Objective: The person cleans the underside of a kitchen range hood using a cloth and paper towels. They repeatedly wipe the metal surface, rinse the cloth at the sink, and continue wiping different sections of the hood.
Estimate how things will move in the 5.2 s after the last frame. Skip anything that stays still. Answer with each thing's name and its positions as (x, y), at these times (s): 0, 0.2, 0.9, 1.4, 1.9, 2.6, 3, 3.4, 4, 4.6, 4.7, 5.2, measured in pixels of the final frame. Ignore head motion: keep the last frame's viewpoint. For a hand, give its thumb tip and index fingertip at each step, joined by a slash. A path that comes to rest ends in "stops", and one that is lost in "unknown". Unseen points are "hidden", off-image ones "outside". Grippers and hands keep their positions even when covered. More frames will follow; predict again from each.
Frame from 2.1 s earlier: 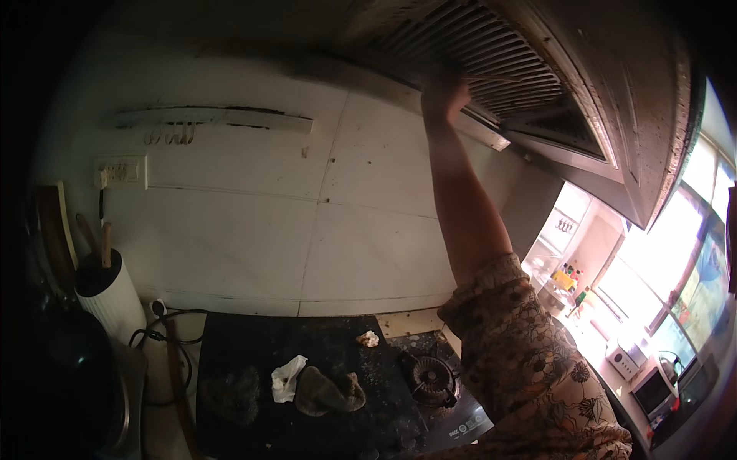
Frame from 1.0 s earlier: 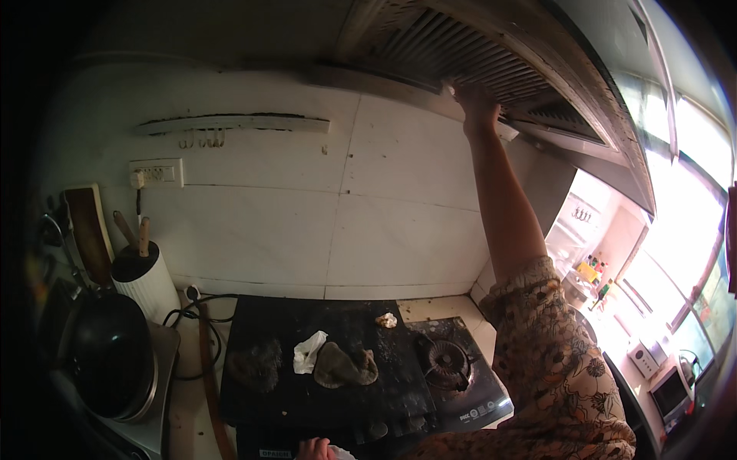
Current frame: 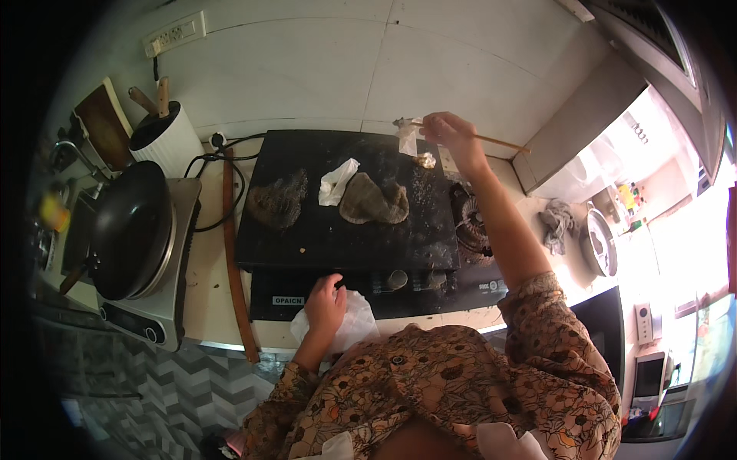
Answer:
wooden chopstick: (474, 137) (463, 162) (468, 230) (411, 196) stops
small white paper towel: (408, 135) (404, 150) (396, 163) (392, 167) stops
large white paper towel: (346, 321) (346, 321) (346, 321) (328, 320) (379, 242) hidden outside outside outside outside outside outside
left hand: (343, 287)/(341, 279) (349, 264)/(346, 255) (380, 154)/(385, 158) (321, 326)/(318, 310) (383, 244)/(376, 225) (327, 303)/(323, 297) (326, 309)/(322, 307) (330, 306)/(327, 303) (329, 307)/(324, 302) (331, 310)/(328, 306) (333, 305)/(331, 300) (331, 310)/(328, 306)
right hand: (436, 118)/(426, 123) (429, 146)/(420, 145) (446, 208)/(447, 203) (455, 226)/(444, 207) (391, 252)/(381, 223) outside/(632, 1) outside outside outside outside outside outside

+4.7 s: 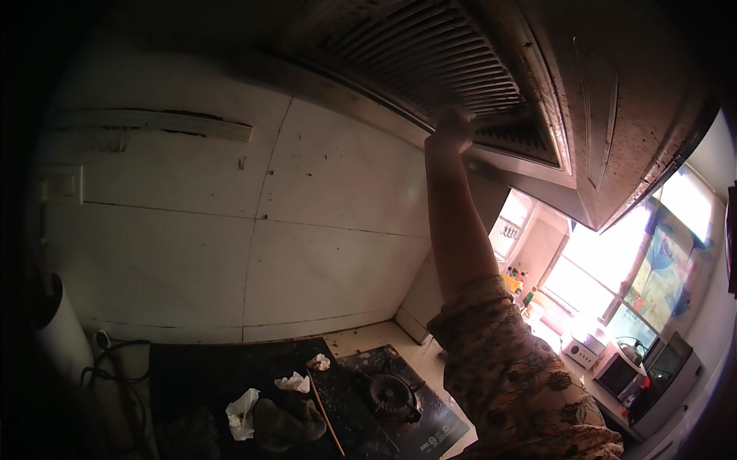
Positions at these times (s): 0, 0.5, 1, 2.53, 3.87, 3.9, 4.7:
wooden chopstick: (326, 415) (326, 415) (326, 415) (326, 415) (430, 381) (400, 400) (364, 442)
large white paper towel: (451, 114) (445, 110) (428, 118) (288, 455) stops
left hand: outside outside outside outside (267, 455)/(264, 441) (268, 451)/(265, 439) (280, 430)/(277, 423)
right hand: (441, 116)/(441, 118) (433, 114)/(439, 107) (415, 123)/(412, 122) (300, 450)/(288, 447) (432, 375)/(408, 384) (445, 378)/(415, 394) (350, 440)/(325, 427)

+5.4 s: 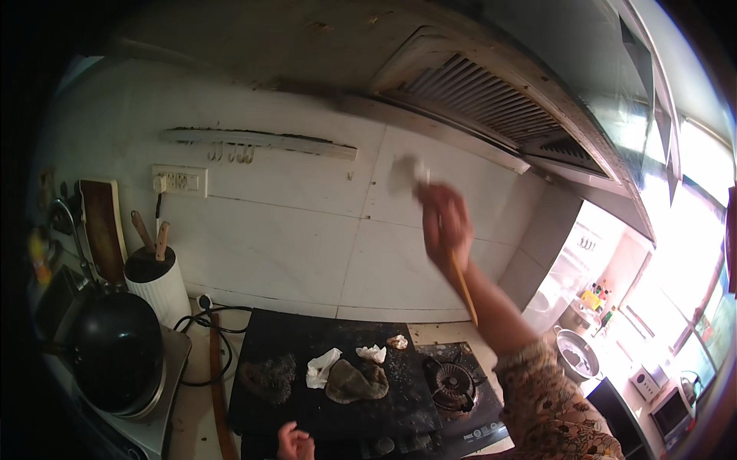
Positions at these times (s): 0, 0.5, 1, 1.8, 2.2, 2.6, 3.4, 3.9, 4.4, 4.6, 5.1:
wooden chopstick: (453, 255) (420, 147) (430, 146) (446, 146) (446, 137) (403, 139) (495, 132) (508, 141) (464, 109) (439, 94) (543, 156)
large white paper towel: (410, 172) (413, 88) (402, 89) (414, 92) (413, 89) (405, 89) (448, 105) (458, 117) (465, 122) (403, 101) (508, 143)
left hand: (313, 430)/(305, 416) (292, 453)/(288, 444) (293, 456)/(290, 448) (294, 452)/(293, 446) stops
right hand: (432, 205)/(429, 195) (408, 107)/(409, 100) (418, 96)/(413, 99) (431, 101)/(434, 89) (432, 100)/(418, 96) (408, 98)/(408, 97) (442, 103)/(437, 112) (463, 116)/(466, 117) (476, 110)/(474, 119) (416, 94)/(418, 98) (499, 130)/(499, 130)

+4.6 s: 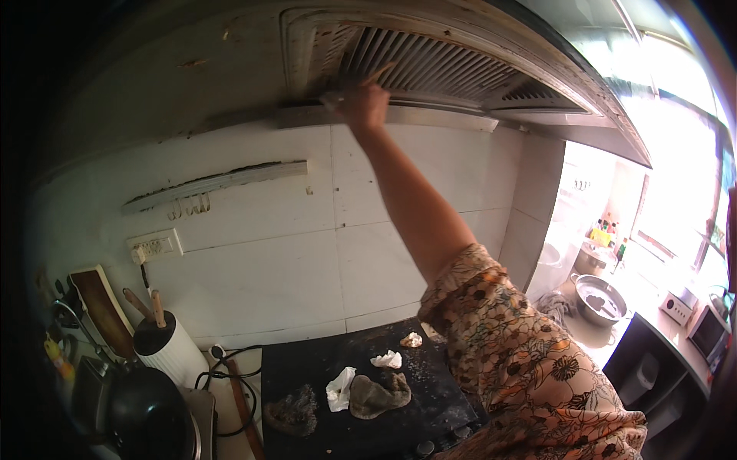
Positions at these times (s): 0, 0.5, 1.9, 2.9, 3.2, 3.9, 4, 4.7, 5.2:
wooden chopstick: (371, 79) (505, 108) (502, 119) (471, 338) (461, 354) (524, 186) (518, 158) (535, 171) (533, 136)
large white paper towel: (334, 100) (460, 107) (482, 112) (387, 342) (386, 355) (498, 132) (493, 105) (510, 97) (484, 86)
left hand: outside outside outside (398, 348)/(389, 338) (388, 354)/(380, 341) (376, 407)/(368, 394) (373, 430)/(366, 419) outside outside
right hand: (344, 88)/(349, 91) (446, 96)/(447, 96) (488, 119)/(491, 118) (424, 331)/(408, 343) (425, 380)/(416, 319) (492, 149)/(490, 143) (491, 121)/(488, 115) (519, 110)/(518, 98) (492, 92)/(490, 84)

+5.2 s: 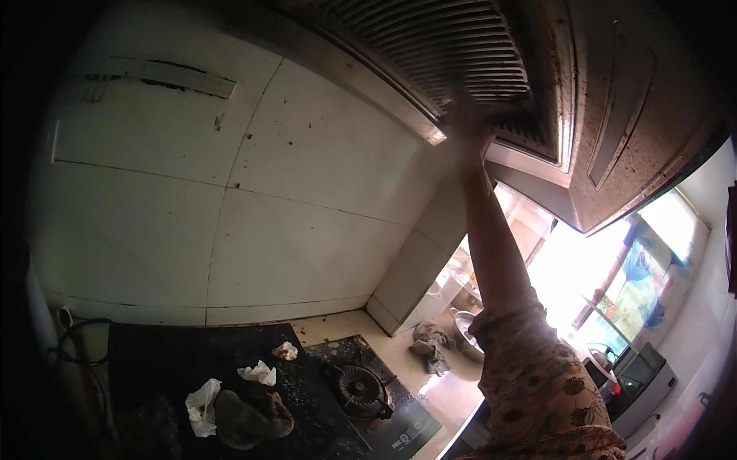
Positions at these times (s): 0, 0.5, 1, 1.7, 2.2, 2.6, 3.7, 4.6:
wooden chopstick: (484, 163) (489, 153) (517, 158) (506, 147) (473, 176) (472, 153) (469, 168) (477, 171)
large white paper towel: (458, 98) (461, 100) (503, 87) (501, 79) (459, 89) (446, 89) (461, 83) (463, 82)
right hand: (464, 106)/(465, 99) (468, 98)/(462, 93) (497, 96)/(491, 86) (496, 89)/(497, 81) (460, 105)/(462, 95) (444, 85)/(445, 80) (454, 86)/(452, 80) (458, 83)/(456, 77)

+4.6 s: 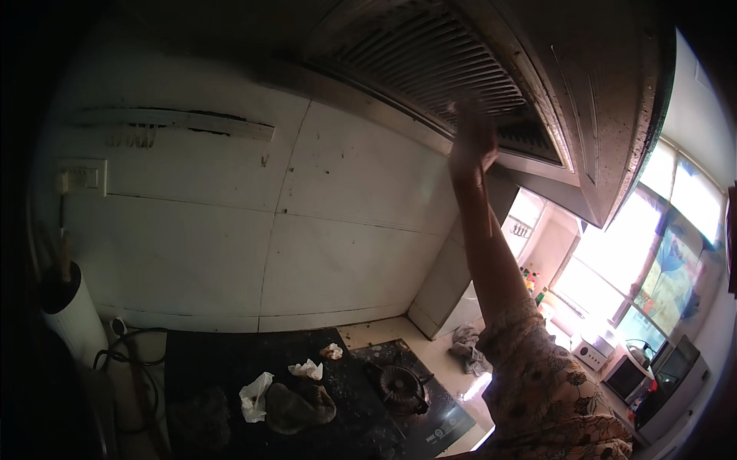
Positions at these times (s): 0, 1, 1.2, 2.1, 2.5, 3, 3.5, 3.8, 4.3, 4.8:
wooden chopstick: (485, 184) (477, 190) (458, 231) (403, 389) (398, 398) (475, 166) hidden hidden hidden (490, 165)
large white paper towel: (463, 107) (439, 161) (420, 206) (333, 363) (321, 354) (461, 95) (430, 100) (416, 105) (369, 134) (461, 97)
left hand: outside outside outside (314, 362)/(311, 362) (317, 364)/(317, 358) (264, 439)/(257, 433) outside/(252, 455) outside outside outside
right hand: (459, 108)/(457, 103) (466, 162)/(451, 154) (443, 200)/(427, 193) (347, 395)/(341, 352) (345, 367)/(334, 358) (464, 107)/(464, 98) (421, 95)/(424, 92) (408, 110)/(415, 102) (389, 122)/(388, 118) (475, 115)/(473, 113)

